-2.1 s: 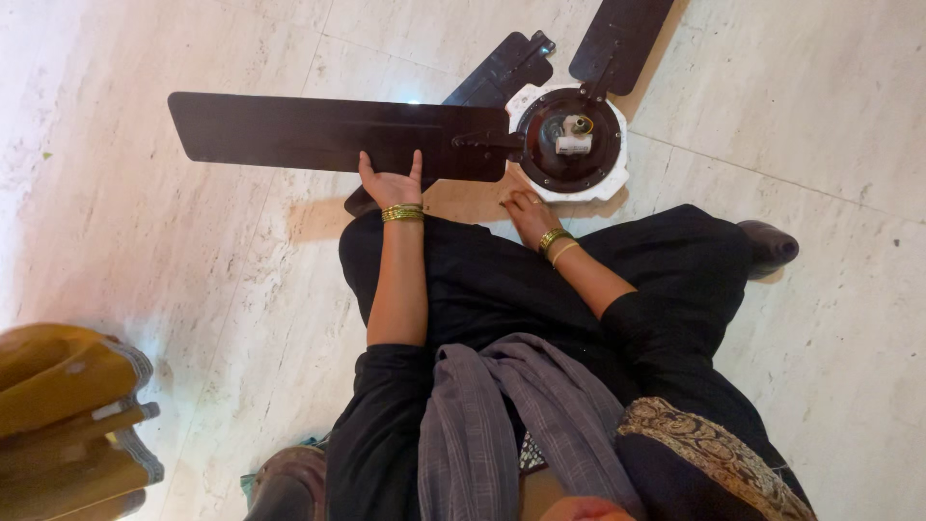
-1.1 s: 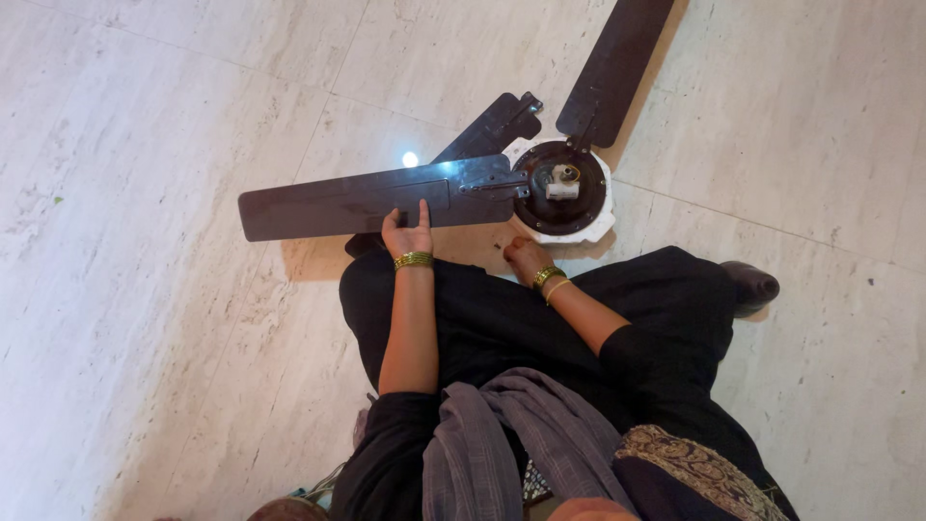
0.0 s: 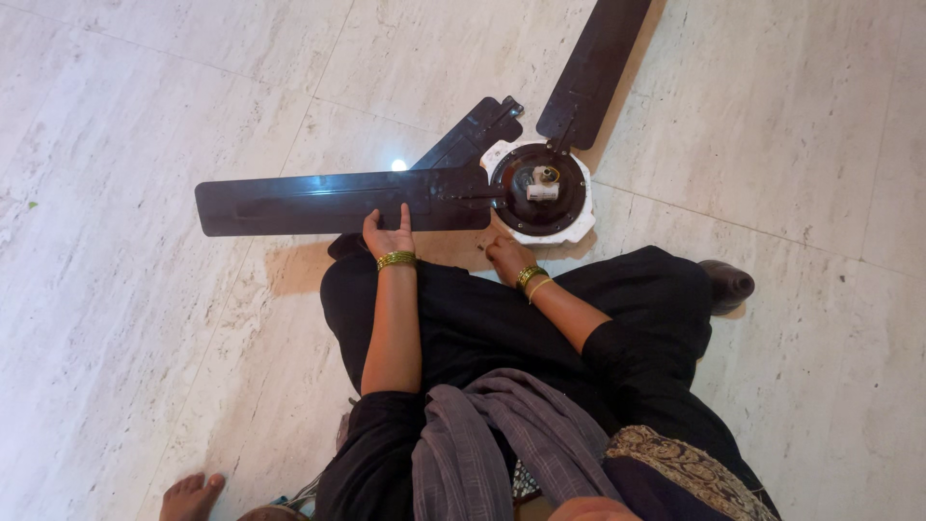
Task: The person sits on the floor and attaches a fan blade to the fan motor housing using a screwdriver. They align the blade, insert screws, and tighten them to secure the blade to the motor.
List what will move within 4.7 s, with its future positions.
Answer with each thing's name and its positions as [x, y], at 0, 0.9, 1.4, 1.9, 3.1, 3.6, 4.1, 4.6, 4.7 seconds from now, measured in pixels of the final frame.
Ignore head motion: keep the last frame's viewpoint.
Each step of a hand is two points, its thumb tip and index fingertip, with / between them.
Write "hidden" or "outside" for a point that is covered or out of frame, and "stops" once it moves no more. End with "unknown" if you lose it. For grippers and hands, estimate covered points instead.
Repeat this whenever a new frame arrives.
small metal screw: hidden [485, 248] [515, 216] [523, 216] hidden hidden hidden hidden hidden
right hand: [494, 256]/[491, 258] [496, 254]/[488, 245] [520, 224]/[516, 216] [528, 225]/[527, 217] [509, 189]/[503, 187] stops

